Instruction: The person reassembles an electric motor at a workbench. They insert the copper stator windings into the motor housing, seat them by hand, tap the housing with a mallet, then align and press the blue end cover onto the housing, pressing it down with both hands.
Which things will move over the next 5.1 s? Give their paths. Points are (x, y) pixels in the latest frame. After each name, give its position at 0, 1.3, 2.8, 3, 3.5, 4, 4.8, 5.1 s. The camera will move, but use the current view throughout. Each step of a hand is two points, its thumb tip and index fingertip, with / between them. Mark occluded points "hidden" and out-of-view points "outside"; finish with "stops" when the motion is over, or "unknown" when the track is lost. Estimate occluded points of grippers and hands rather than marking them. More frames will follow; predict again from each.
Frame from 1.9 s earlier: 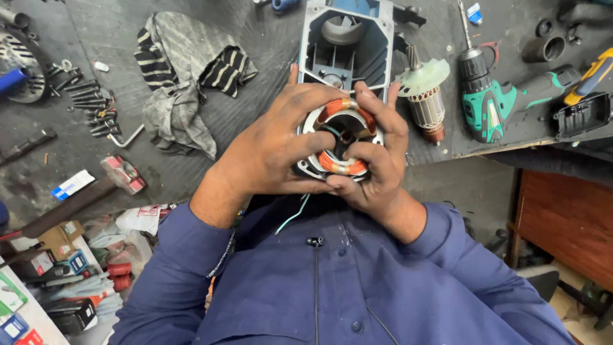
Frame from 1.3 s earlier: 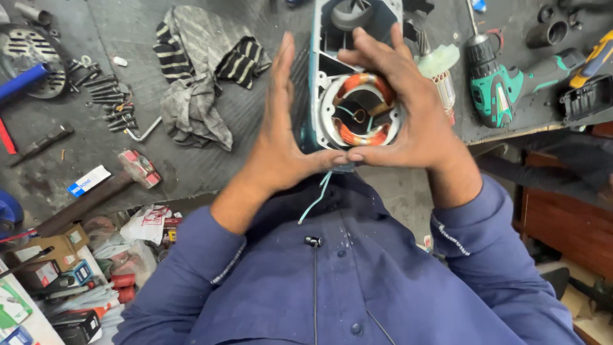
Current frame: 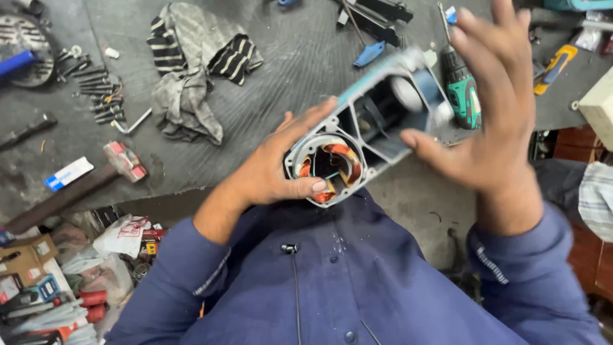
blue motor housing: (364, 129) (404, 171) (391, 153) (392, 153) (373, 141) (390, 131) (327, 190) (323, 192)
copper-wound stator: (327, 169) (372, 186) (363, 152) (365, 152) (357, 123) hidden hidden hidden
red-headed hammer: (86, 186) (86, 186) (86, 186) (86, 186) (86, 186) (86, 186) (144, 199) (191, 244)
left hand: (322, 190)/(327, 105) (379, 194)/(380, 155) (362, 184)/(347, 110) (361, 185)/(346, 112) (352, 166)/(328, 81) (125, 183)/(98, 167) (150, 207)/(155, 186) (211, 250)/(204, 229)
right hand: (401, 134)/(448, 54) (399, 193)/(360, 126) (384, 193)/(374, 160) (382, 191)/(372, 162) (396, 178)/(360, 131) (433, 118)/(393, 99) (362, 168)/(322, 163) (361, 166)/(321, 164)

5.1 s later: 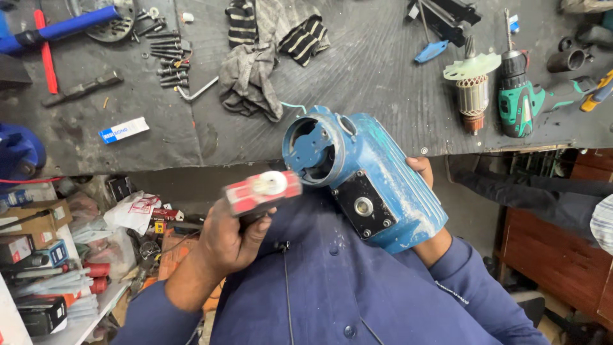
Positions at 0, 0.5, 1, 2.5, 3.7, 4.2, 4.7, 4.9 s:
blue motor housing: (367, 180) (364, 183) (365, 190) (389, 211) (404, 204) (420, 193) (452, 132) (458, 109)
copper-wound stator: hidden hidden hidden hidden hidden hidden (409, 130) (431, 109)
red-headed hammer: (251, 209) (275, 209) (199, 273) outside (294, 233) (237, 216) (235, 97) (242, 84)
left hand: (271, 217)/(266, 195) (280, 221)/(275, 200) (238, 265)/(218, 246) (251, 305)/(254, 296) (305, 254)/(293, 221) (276, 209)/(267, 193) (249, 110)/(228, 84) (251, 92)/(242, 64)
right hand: (409, 159)/(369, 152) (408, 161)/(364, 156) (423, 175)/(372, 166) (452, 217)/(400, 186) (475, 213)/(421, 177) (492, 202)/(438, 162) (451, 182)/(450, 140) (443, 153)/(448, 108)

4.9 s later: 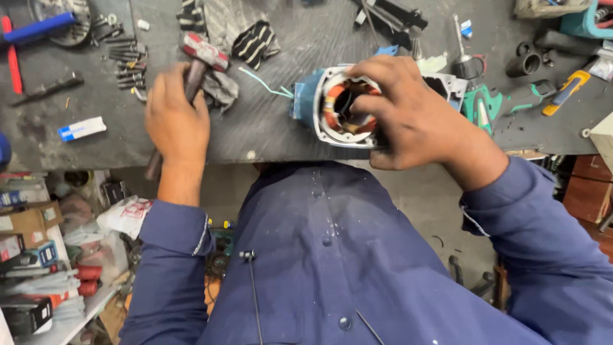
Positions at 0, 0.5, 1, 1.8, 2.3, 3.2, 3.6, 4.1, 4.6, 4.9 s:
blue motor housing: (374, 107) (389, 103) (385, 102) (377, 102) (379, 101) (390, 106) (389, 97) (375, 99) stops
copper-wound stator: (349, 107) (361, 105) (353, 98) (347, 91) (349, 90) (366, 100) (361, 87) (349, 92) stops
red-headed hammer: (190, 86) (188, 69) (342, 182) (312, 172) (308, 165) (393, 74) (312, 120) (298, 144) (308, 110) (308, 105)
left hand: (198, 94)/(185, 67) (197, 81)/(174, 54) (336, 183)/(333, 157) (317, 174)/(317, 147) (314, 171)/(307, 155) (376, 92)/(404, 45) (311, 131)/(314, 95) (296, 154)/(294, 121) (307, 125)/(305, 88) (307, 120)/(305, 87)
right hand: (371, 152)/(355, 105) (404, 159)/(418, 53) (402, 154)/(420, 63) (392, 155)/(418, 63) (394, 155)/(419, 64) (399, 162)/(420, 64) (395, 162)/(418, 61) (382, 150)/(375, 78) (382, 153)/(373, 80) (382, 155)/(371, 81)

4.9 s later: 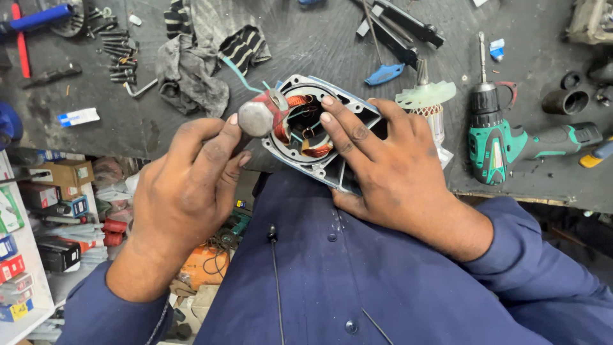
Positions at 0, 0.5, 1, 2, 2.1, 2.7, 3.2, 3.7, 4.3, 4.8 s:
blue motor housing: (335, 134) (333, 136) (334, 133) (315, 132) (311, 128) (296, 87) (273, 135) (284, 154) (309, 176) (301, 206)
copper-wound stator: (306, 125) (306, 127) (307, 126) (295, 123) (292, 120) (289, 61) (250, 121) (274, 133) (311, 130) (299, 167)
red-headed hammer: (241, 142) (256, 141) (250, 163) (192, 137) (193, 136) (191, 122) (183, 111) (183, 123) stops
left hand: (243, 155)/(236, 125) (250, 160)/(247, 130) (253, 165)/(248, 132) (204, 141)/(189, 116) (202, 142)/(191, 117) (202, 132)/(200, 106) (189, 118)/(185, 94) (292, 205)/(284, 138) (261, 235)/(266, 154) (263, 248)/(273, 179)
right hand: (340, 192)/(328, 117) (340, 189)/(326, 116) (340, 192)/(325, 116) (334, 185)/(340, 142) (334, 187)/(340, 142) (335, 142)/(345, 91) (299, 183)/(303, 141) (322, 173)/(368, 122) (356, 225)/(332, 214) (339, 247)/(320, 213)

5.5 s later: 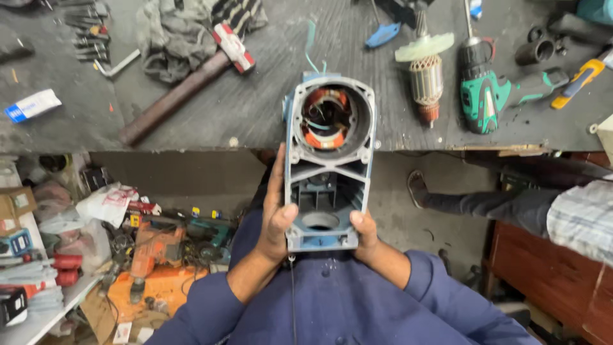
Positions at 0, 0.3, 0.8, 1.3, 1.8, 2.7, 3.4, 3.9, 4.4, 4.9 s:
blue motor housing: (328, 163) (331, 162) (318, 167) (303, 77) (298, 87) (311, 83) (311, 83) (311, 83) (311, 83) (306, 77)
copper-wound stator: (326, 119) (330, 122) (321, 120) (303, 19) (306, 34) (314, 34) (314, 34) (314, 34) (314, 34) (309, 32)
left hand: (293, 210)/(287, 147) (299, 212)/(287, 148) (291, 210)/(280, 154) (277, 131)/(270, 77) (268, 133)/(254, 73) (286, 135)/(254, 96) (400, 167)/(399, 145) (343, 161)/(335, 145) (269, 140)/(243, 90) (284, 135)/(256, 55)
right hand: (356, 216)/(329, 190) (358, 217)/(330, 196) (347, 220)/(334, 171) (329, 135)/(343, 82) (322, 137)/(339, 93) (383, 155)/(377, 136) (424, 159)/(412, 146) (412, 148)/(401, 138) (369, 121)/(389, 88) (349, 42)/outside

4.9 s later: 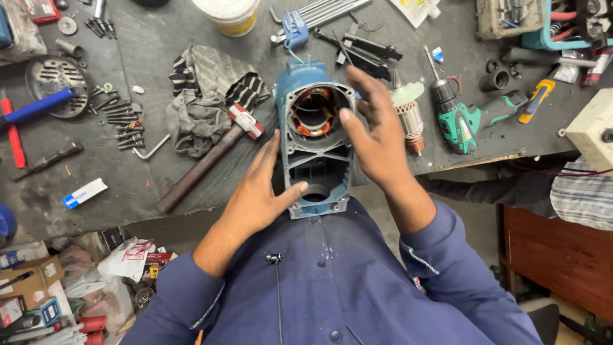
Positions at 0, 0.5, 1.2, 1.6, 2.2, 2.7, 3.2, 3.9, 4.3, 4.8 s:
blue motor housing: (314, 144) (316, 123) (320, 121) (316, 113) (346, 137) (336, 142) (338, 140) (345, 141) (322, 145) (323, 145)
copper-wound stator: (312, 113) (307, 87) (305, 88) (296, 82) (324, 116) (313, 129) (318, 125) (331, 130) (308, 137) (311, 137)
left hand: (302, 188)/(272, 131) (303, 169)/(278, 124) (288, 48)/(292, 50) (286, 40)/(279, 35) (244, 52)/(237, 41) (265, 79)/(267, 79) (245, 74)/(248, 80) (231, 84)/(242, 88) (233, 90)/(247, 93) (237, 99)/(251, 95)
right hand: (343, 117)/(353, 77) (330, 70)/(325, 46) (329, 70)/(322, 46) (319, 60)/(310, 39) (331, 94)/(311, 76) (333, 118)/(335, 71) (359, 129)/(356, 99) (348, 170)/(351, 140) (342, 180)/(341, 142) (291, 179)/(339, 101)

